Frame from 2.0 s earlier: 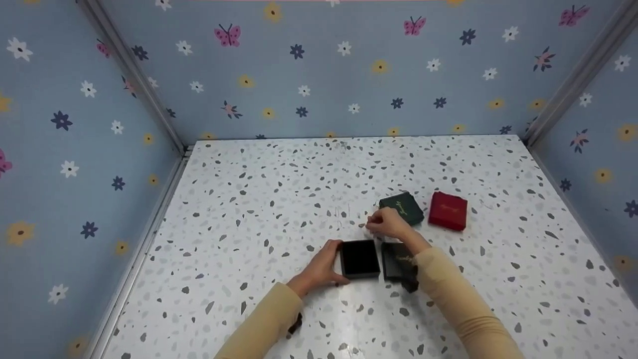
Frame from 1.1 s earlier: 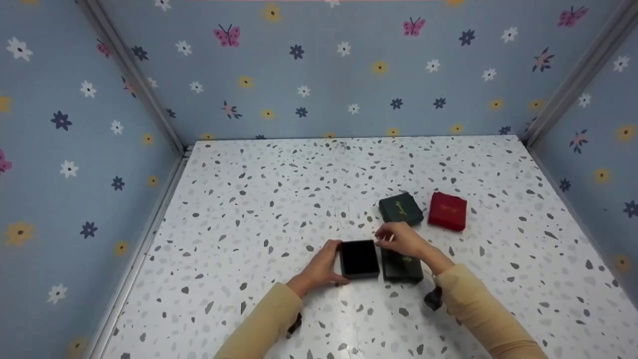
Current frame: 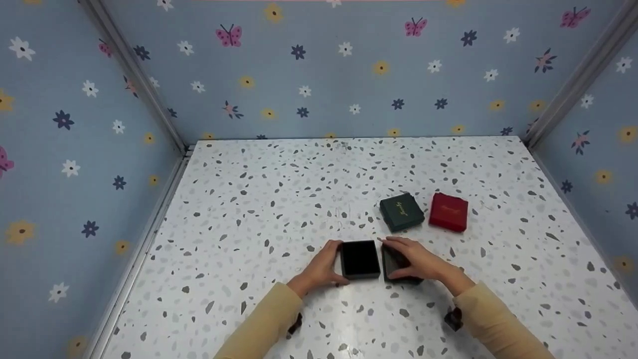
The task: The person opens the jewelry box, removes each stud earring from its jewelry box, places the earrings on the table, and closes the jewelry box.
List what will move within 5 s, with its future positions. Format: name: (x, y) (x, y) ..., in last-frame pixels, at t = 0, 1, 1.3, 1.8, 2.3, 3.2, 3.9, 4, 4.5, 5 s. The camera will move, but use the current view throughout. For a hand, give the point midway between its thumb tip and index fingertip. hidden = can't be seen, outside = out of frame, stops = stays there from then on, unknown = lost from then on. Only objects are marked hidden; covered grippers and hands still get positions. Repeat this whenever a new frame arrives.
dark green jewelry box lid: (402, 263) (400, 263) (397, 261) (389, 259) (376, 259) (358, 258) stops
right hand: (378, 253) (380, 258) (379, 256) (372, 256) (360, 255) (343, 253) unknown

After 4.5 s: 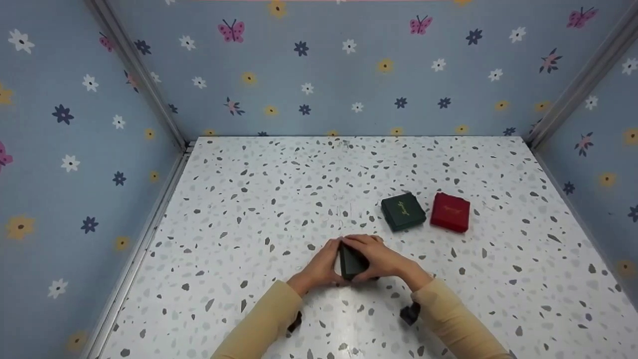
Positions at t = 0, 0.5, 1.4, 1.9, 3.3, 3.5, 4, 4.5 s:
left hand: (341, 253) (339, 254) (342, 252) (346, 252) (359, 255) stops
right hand: (341, 254) (340, 254) (342, 258) (346, 254) (377, 208) (380, 204) (385, 199) (387, 200)

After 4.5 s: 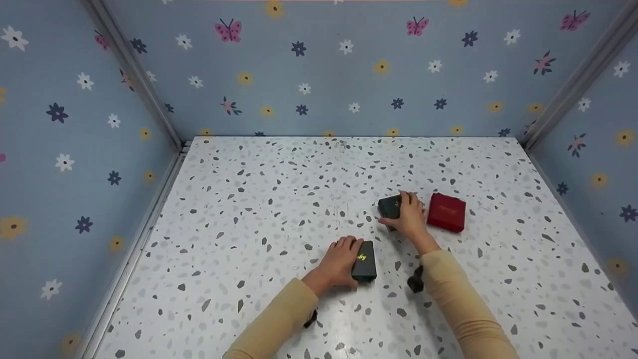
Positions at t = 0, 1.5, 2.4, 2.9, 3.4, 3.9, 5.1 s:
dark green jewelry box base: (360, 268) (344, 256) (323, 238) (311, 230) (298, 223) (287, 218) (261, 211)
dark green jewelry box lid: (359, 259) (342, 247) (321, 230) (308, 222) (296, 215) (284, 211) (260, 206)
dark green jewelry box base: (397, 214) (397, 214) (394, 216) (387, 223) (378, 233) (369, 245) (352, 270)
dark green jewelry box lid: (396, 206) (396, 206) (394, 209) (387, 216) (378, 226) (369, 238) (352, 263)
left hand: (354, 256) (334, 244) (313, 226) (301, 220) (288, 214) (277, 208) (252, 205)
right hand: (384, 200) (387, 201) (385, 204) (377, 212) (369, 224) (359, 236) (341, 261)

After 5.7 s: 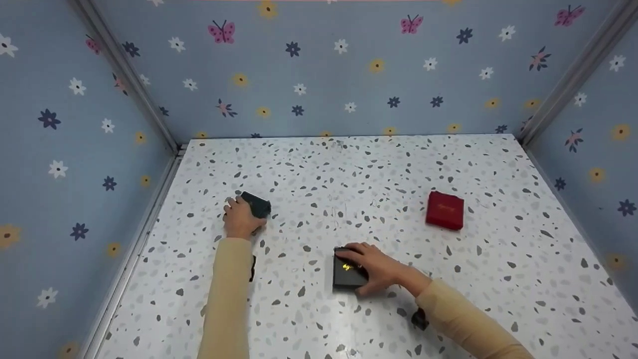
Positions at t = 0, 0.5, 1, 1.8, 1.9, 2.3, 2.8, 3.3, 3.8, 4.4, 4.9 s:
left hand: (245, 204) (243, 204) (246, 201) (260, 194) (262, 194) (271, 199) (285, 210) (295, 222) (306, 235) (319, 253) (327, 260)

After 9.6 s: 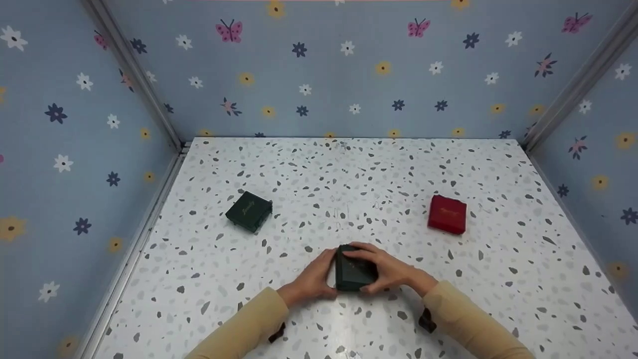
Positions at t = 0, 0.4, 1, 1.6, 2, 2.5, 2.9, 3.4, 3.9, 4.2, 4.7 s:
dark green jewelry box lid: (356, 266) (359, 264) (373, 263) (395, 261) (400, 265) stops
right hand: (347, 267) (350, 265) (363, 265) (383, 262) (388, 266) (387, 268) (387, 269) (387, 266) (385, 254) (381, 251) (369, 249)

